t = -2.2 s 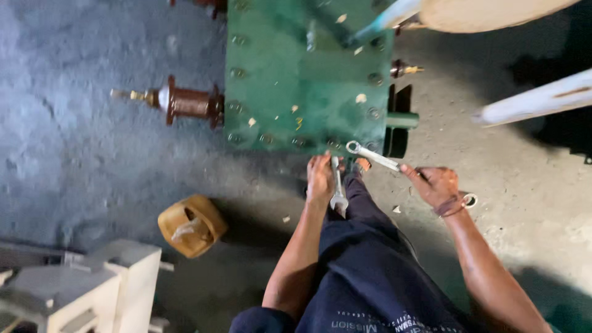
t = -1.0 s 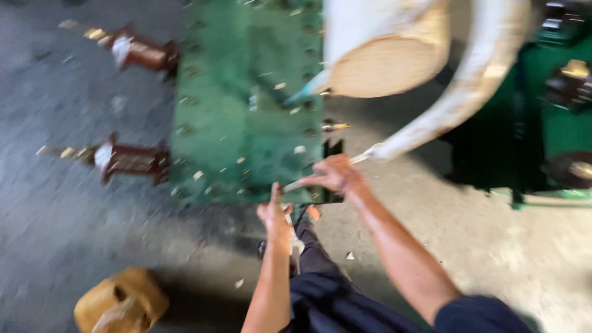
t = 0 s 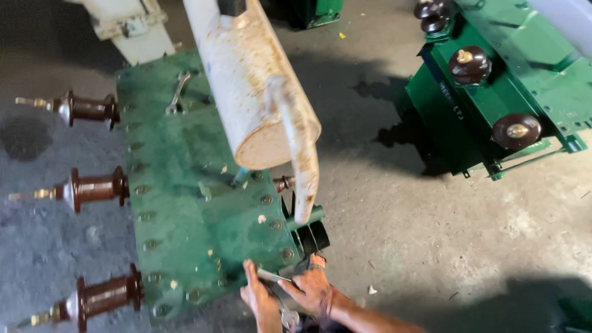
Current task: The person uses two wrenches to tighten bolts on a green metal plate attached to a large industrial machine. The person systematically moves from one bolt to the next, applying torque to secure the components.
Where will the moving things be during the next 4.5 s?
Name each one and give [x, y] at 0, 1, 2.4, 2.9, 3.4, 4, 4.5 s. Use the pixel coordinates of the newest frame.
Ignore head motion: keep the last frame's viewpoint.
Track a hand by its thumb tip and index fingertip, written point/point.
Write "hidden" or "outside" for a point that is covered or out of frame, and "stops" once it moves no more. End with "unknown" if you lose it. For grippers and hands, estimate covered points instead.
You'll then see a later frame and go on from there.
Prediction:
long double ring wrench: [301, 288] [301, 244] [277, 215] [270, 209] [277, 217] [261, 201] [300, 246]
open-end wrench: [280, 305] [285, 297] hidden hidden hidden hidden [274, 278]
left hand: [249, 266]/[259, 274] [253, 264]/[261, 272] [249, 253]/[257, 261] [236, 247]/[242, 259] [244, 259]/[253, 262] [236, 253]/[243, 253] [237, 250]/[245, 263]
right hand: [278, 272]/[303, 273] [287, 268]/[305, 251] [276, 235]/[286, 211] [268, 230]/[285, 207] [280, 237]/[290, 215] [266, 218]/[276, 195] [297, 262]/[318, 245]

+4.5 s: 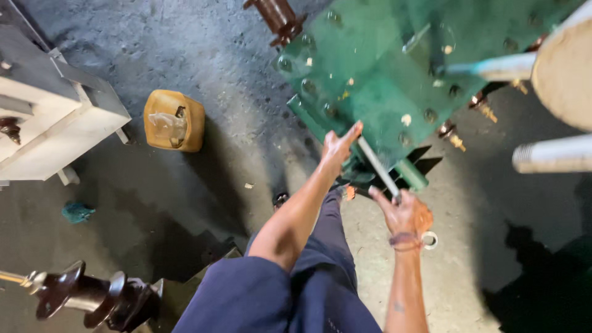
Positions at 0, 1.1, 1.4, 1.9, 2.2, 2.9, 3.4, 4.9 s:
long double ring wrench: [393, 188] [422, 141] [406, 170] [411, 134] [407, 110] [409, 169] [425, 185] [374, 163]
open-end wrench: [339, 169] hidden hidden hidden hidden [331, 177] [315, 174] [299, 159]
left hand: [359, 122]/[341, 134] [362, 102]/[350, 117] [351, 132]/[350, 141] [348, 140]/[346, 142] [347, 114]/[341, 125] [347, 155]/[347, 160] [324, 155]/[331, 149] [330, 126]/[326, 131]
right hand: [377, 189]/[398, 206] [396, 144]/[419, 156] [387, 175]/[412, 178] [396, 150]/[420, 140] [394, 121]/[419, 117] [398, 176]/[424, 182] [410, 173]/[423, 190] [356, 148]/[377, 168]

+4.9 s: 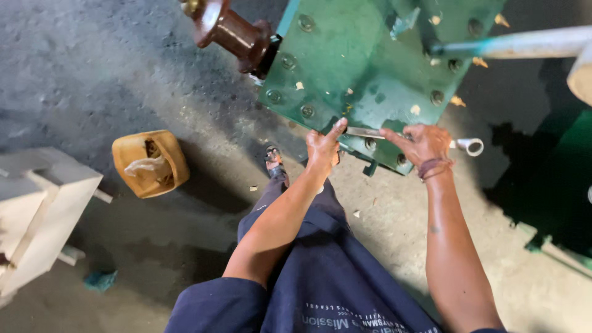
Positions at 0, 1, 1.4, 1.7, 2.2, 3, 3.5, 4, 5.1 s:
long double ring wrench: [407, 139] [420, 129] [441, 136] [443, 138] [411, 110] [395, 145] [378, 132] [389, 86] [386, 63]
open-end wrench: [327, 166] [334, 155] [337, 150] [326, 142] [338, 152] hidden hidden [330, 121] hidden
left hand: [347, 118]/[341, 123] [354, 106]/[342, 101] [343, 130]/[343, 120] [334, 119]/[339, 113] [338, 131]/[341, 127] [341, 113]/[338, 116] [335, 89]/[332, 100] [330, 76]/[328, 87] [332, 95]/[328, 105]
right hand: [383, 131]/[410, 141] [401, 133]/[425, 131] [429, 140]/[449, 145] [432, 139]/[448, 141] [400, 112]/[421, 116] [384, 140]/[398, 152] [363, 113]/[374, 121] [357, 90]/[380, 99] [358, 90]/[384, 82]

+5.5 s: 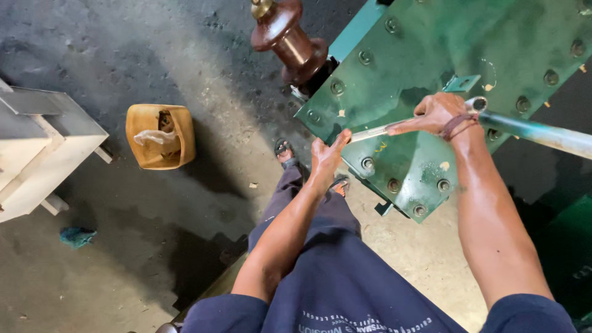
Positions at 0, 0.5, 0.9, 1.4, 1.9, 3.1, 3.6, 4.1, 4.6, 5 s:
long double ring wrench: [410, 122] [399, 187] [423, 132] [418, 110] [422, 162] [418, 136] [424, 89] [411, 72] [407, 86] [409, 133]
left hand: [349, 133]/[345, 138] [355, 133]/[349, 134] [359, 140]/[358, 141] [350, 114]/[346, 116] [357, 138]/[355, 133] [354, 128]/[351, 129] [351, 104]/[350, 105] [347, 65]/[339, 71] [342, 68]/[334, 80] [347, 106]/[343, 109]
right hand: [390, 141]/[426, 136] [389, 182]/[408, 200] [399, 142]/[437, 144] [401, 118]/[433, 124] [400, 167]/[428, 173] [402, 145]/[430, 153] [403, 97]/[434, 96] [392, 75]/[424, 80] [382, 94]/[410, 98] [394, 135]/[416, 142]

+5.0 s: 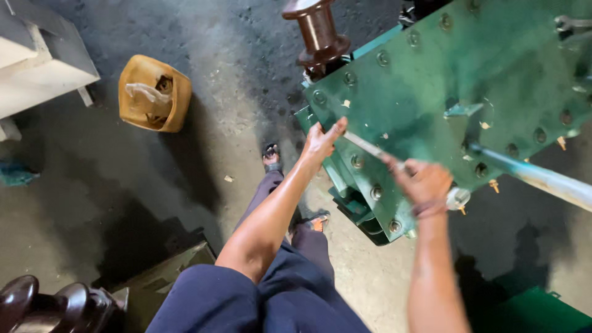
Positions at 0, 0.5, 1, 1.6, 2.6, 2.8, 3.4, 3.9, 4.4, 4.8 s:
long double ring wrench: [400, 165] [418, 126] [414, 96] [405, 91] [435, 144] [432, 147] [434, 141] [382, 139] [397, 127] [395, 116]
open-end wrench: hidden hidden hidden hidden [306, 109] [300, 104] [294, 79] [293, 70] [298, 63] [299, 60]
left hand: [345, 120]/[341, 127] [352, 118]/[349, 120] [350, 78]/[344, 87] [340, 78]/[337, 86] [322, 99]/[334, 93] [317, 106]/[333, 106] [317, 93]/[321, 98] [339, 84]/[326, 92] [342, 74]/[325, 81] [341, 68]/[326, 78]
right hand: [384, 160]/[404, 179] [399, 127]/[427, 136] [392, 94]/[419, 105] [383, 93]/[407, 98] [421, 139]/[443, 156] [417, 141]/[439, 156] [414, 138]/[440, 151] [373, 128]/[389, 151] [378, 114]/[394, 142] [375, 106]/[393, 136]

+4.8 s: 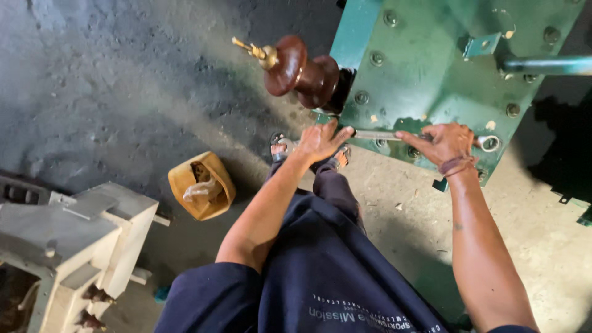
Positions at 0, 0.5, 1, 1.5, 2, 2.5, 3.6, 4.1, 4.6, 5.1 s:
long double ring wrench: [418, 139] [417, 105] [409, 106] [416, 109] [421, 136] [433, 148] [390, 174] [362, 157] [340, 141] [358, 141]
open-end wrench: [310, 141] [309, 145] [304, 145] [299, 144] [304, 144] [315, 130] [323, 123] [317, 107] [314, 108] [312, 109]
left hand: [351, 132]/[336, 131] [352, 144]/[335, 124] [343, 137]/[326, 136] [339, 133]/[321, 130] [336, 140]/[328, 139] [340, 125]/[340, 124] [358, 95]/[350, 110] [362, 85]/[350, 90] [355, 76]/[350, 78] [359, 71]/[351, 79]
right hand: [398, 143]/[425, 152] [396, 122]/[429, 111] [390, 120]/[419, 109] [393, 123]/[427, 112] [404, 138]/[430, 141] [411, 149]/[444, 157] [385, 172]/[395, 198] [357, 139]/[356, 164] [358, 107]/[360, 118] [366, 107]/[366, 130]

